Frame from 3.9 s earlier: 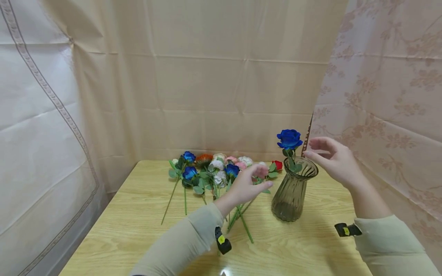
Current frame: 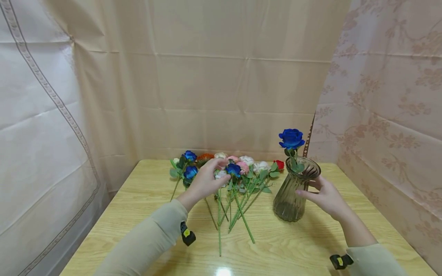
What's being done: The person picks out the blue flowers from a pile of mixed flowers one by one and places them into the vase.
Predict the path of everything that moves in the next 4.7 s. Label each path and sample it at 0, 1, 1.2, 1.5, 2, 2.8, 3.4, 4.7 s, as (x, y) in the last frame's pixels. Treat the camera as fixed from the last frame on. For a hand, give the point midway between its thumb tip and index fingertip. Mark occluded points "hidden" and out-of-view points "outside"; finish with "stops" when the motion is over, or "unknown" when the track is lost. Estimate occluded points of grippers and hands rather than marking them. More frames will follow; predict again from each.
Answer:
left hand: (231, 169) (235, 178) (236, 180) (238, 186) (236, 198) (231, 199) (231, 196) (230, 193)

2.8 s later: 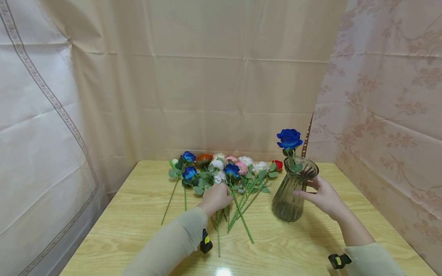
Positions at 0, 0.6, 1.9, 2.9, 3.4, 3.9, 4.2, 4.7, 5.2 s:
blue rose: (231, 171) (231, 171) (231, 169) (230, 159) (232, 154) (232, 149) (232, 146) (231, 146) (225, 147)
left hand: (230, 199) (230, 197) (229, 194) (230, 185) (233, 179) (234, 175) (233, 173) (231, 173) (227, 174)

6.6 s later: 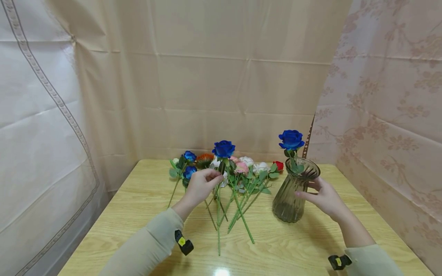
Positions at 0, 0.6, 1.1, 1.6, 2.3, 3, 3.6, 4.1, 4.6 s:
blue rose: (224, 150) (226, 151) (226, 151) (225, 151) (225, 150) (227, 151) (230, 151) (229, 151) (234, 154)
left hand: (224, 178) (226, 178) (226, 178) (226, 178) (226, 178) (227, 179) (231, 180) (232, 181) (236, 183)
right hand: (299, 181) (307, 174) (313, 168) (313, 164) (304, 160) (286, 160) (270, 163) (260, 165) (253, 168)

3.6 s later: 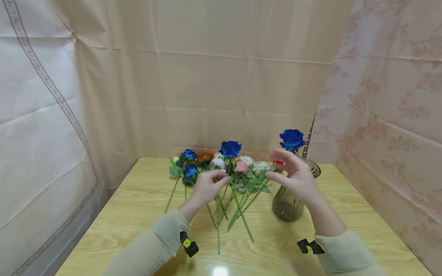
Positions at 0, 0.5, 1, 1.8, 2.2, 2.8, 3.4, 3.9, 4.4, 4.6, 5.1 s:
blue rose: (231, 150) (230, 150) (235, 153) (243, 158) (247, 159) (248, 159) (254, 154) (263, 146) (281, 136) (290, 133) (313, 123)
left hand: (231, 179) (232, 180) (236, 182) (244, 186) (247, 188) (249, 188) (245, 186) (241, 178) (240, 172) (243, 170) (247, 168)
right hand: (271, 163) (260, 164) (253, 167) (248, 173) (248, 177) (250, 179) (253, 173) (260, 167) (275, 158) (283, 155) (302, 145)

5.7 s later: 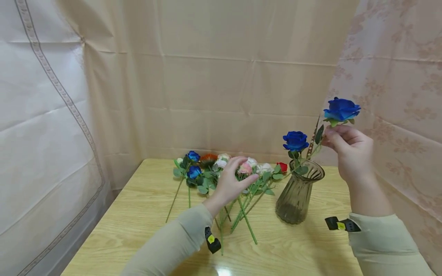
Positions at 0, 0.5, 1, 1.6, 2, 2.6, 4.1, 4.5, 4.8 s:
blue rose: (342, 111) (361, 99) (371, 88) (374, 86) (366, 91) (351, 108) (323, 139) (319, 145) (314, 150)
left hand: (254, 166) (256, 163) (260, 158) (265, 156) (267, 158) (274, 165) (281, 177) stops
right hand: (327, 131) (344, 120) (352, 109) (356, 107) (350, 113) (338, 126) (316, 154) (317, 159) (319, 159)

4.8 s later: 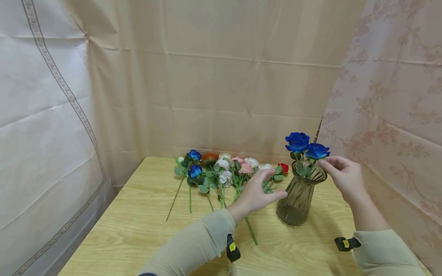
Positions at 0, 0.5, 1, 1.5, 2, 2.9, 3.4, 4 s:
left hand: (282, 181) (283, 180) (281, 182) (277, 189) (269, 189) (257, 185) (247, 180) (232, 167)
right hand: (321, 161) (327, 160) (328, 165) (325, 167) (321, 171) (309, 177) (307, 177) (305, 178)

